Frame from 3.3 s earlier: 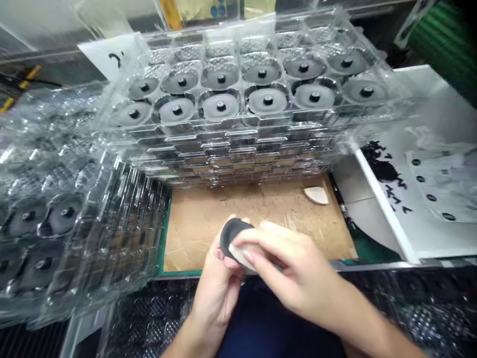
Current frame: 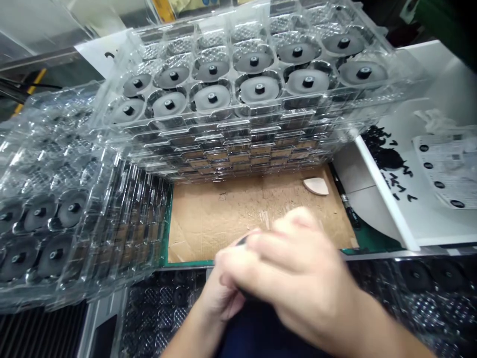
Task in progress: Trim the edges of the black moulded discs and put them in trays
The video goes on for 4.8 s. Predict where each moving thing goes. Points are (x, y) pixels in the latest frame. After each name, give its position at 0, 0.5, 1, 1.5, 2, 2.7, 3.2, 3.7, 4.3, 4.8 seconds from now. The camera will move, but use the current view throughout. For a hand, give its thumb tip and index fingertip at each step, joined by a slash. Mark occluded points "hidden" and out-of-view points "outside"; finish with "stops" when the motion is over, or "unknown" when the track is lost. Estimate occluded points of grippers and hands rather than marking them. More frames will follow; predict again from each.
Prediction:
black moulded disc: (244, 245) (237, 242) (229, 240) (222, 238) (229, 237) (238, 247) (233, 255) (222, 255) (237, 262) (229, 250)
white wedge-shaped pad: hidden (246, 226) (210, 231) (269, 230) (220, 239) (234, 254) (245, 272) (268, 213) (235, 238) (264, 276)
right hand: (255, 251)/(233, 259) (250, 230)/(229, 227) (243, 235)/(222, 231) (269, 230)/(262, 223) (236, 243)/(220, 226) (262, 255)/(241, 233) (255, 271)/(235, 273) (274, 215)/(262, 204) (266, 251)/(245, 240) (273, 273)/(255, 271)

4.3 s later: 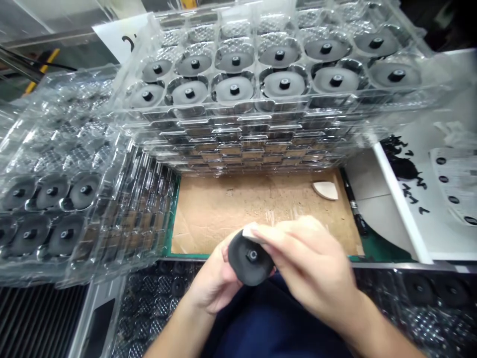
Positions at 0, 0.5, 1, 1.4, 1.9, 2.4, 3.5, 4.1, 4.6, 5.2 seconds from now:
black moulded disc: (251, 257) (242, 243) (250, 242) (241, 244) (256, 265) (256, 256) (264, 257) (256, 237) (255, 236) (258, 238)
white wedge-shaped pad: (251, 233) (278, 273) (307, 237) (253, 270) (261, 238) (277, 206) (262, 227) (295, 222) (291, 261) (258, 267)
left hand: (234, 265)/(256, 229) (232, 270)/(241, 218) (243, 271)/(249, 217) (253, 259)/(255, 223) (262, 279)/(275, 234) (242, 264)/(267, 226) (267, 275)/(273, 229) (258, 244)/(260, 212) (254, 244)/(255, 212) (276, 262)/(268, 222)
right hand: (282, 248)/(261, 235) (286, 270)/(268, 267) (306, 239)/(298, 224) (252, 261)/(233, 255) (291, 261)/(262, 257) (287, 215)/(269, 210) (286, 232)/(259, 239) (290, 229)/(279, 215) (293, 251)/(283, 245) (279, 268)/(252, 253)

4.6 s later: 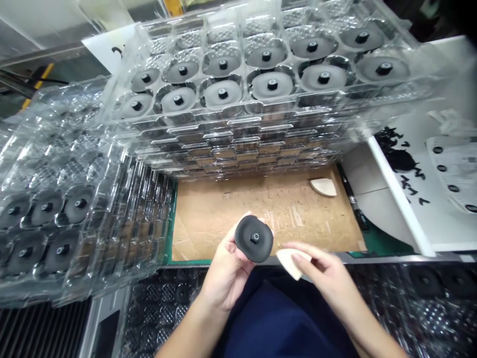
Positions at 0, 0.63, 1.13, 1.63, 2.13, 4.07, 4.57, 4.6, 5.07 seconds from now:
black moulded disc: (253, 239) (261, 243) (257, 251) (264, 241) (279, 246) (341, 7) stops
white wedge-shaped pad: (291, 262) (248, 270) (278, 218) (277, 213) stops
left hand: (249, 249)/(251, 215) (272, 266)/(264, 224) (244, 262)/(261, 220) (272, 264)/(226, 209) (256, 245)/(267, 253) unknown
right hand: (292, 251)/(283, 246) (274, 273)/(246, 259) (281, 219)/(276, 206) (295, 237)/(291, 214) (294, 239)/(289, 260) (417, 211)/(401, 173) unknown

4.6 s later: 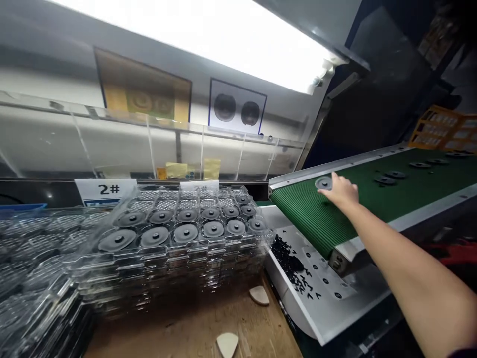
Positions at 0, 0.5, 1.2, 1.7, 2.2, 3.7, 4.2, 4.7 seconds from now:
black moulded disc: (324, 183) hidden hidden hidden hidden (193, 344) outside outside
white wedge-shaped pad: (227, 344) (227, 344) (227, 344) (227, 344) (227, 344) outside (198, 345) (179, 354)
right hand: (318, 185)/(327, 173) (366, 200)/(449, 112) unknown

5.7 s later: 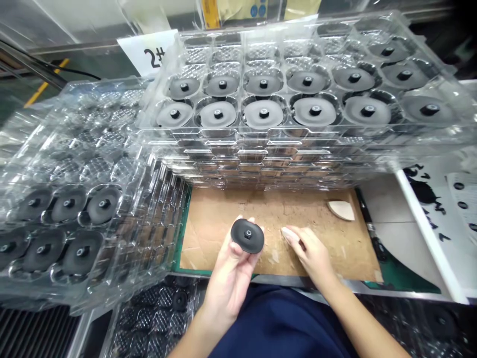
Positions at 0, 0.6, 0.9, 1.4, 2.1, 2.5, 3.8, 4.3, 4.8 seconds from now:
black moulded disc: (247, 236) (255, 253) (270, 251) (272, 242) (272, 255) (259, 237) (254, 248) (263, 249) (264, 246)
white wedge-shaped pad: (289, 235) (266, 272) (279, 277) (265, 271) (281, 278) (291, 228) (261, 274) (260, 262) (311, 257)
left hand: (237, 237)/(239, 217) (265, 254)/(257, 227) (278, 266)/(263, 227) (283, 272)/(264, 230) (276, 266)/(256, 224) (246, 244)/(247, 215) (259, 256)/(241, 219) (267, 259)/(251, 221) (263, 255)/(255, 220)
right hand: (290, 239)/(284, 231) (263, 261)/(248, 264) (280, 264)/(265, 271) (298, 271)/(274, 265) (314, 274)/(292, 267) (297, 229)/(285, 227) (276, 279)/(256, 279) (296, 275)/(274, 267) (312, 261)/(294, 251)

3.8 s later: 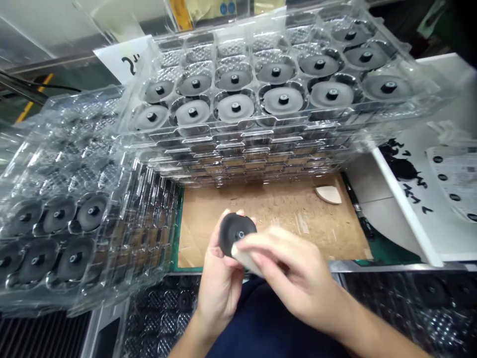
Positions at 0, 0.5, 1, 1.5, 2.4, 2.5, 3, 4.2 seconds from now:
black moulded disc: (238, 235) (243, 234) (246, 231) (233, 219) (252, 230) (240, 225) (244, 236) (252, 230)
white wedge-shaped pad: (245, 259) (241, 246) (293, 238) (264, 270) (255, 251) (273, 267) (257, 259) (285, 252)
left hand: (241, 241)/(226, 210) (246, 242)/(233, 210) (242, 239)/(237, 209) (228, 227)/(223, 198) (251, 231)/(243, 205) (243, 229)/(237, 203) (252, 236)/(245, 210) (234, 224)/(250, 215)
right hand: (255, 259)/(237, 261) (268, 251)/(247, 246) (286, 239)/(271, 232) (263, 259)/(250, 262) (270, 255)/(250, 250) (277, 259)/(262, 258) (260, 251)/(240, 249) (283, 249)/(275, 242)

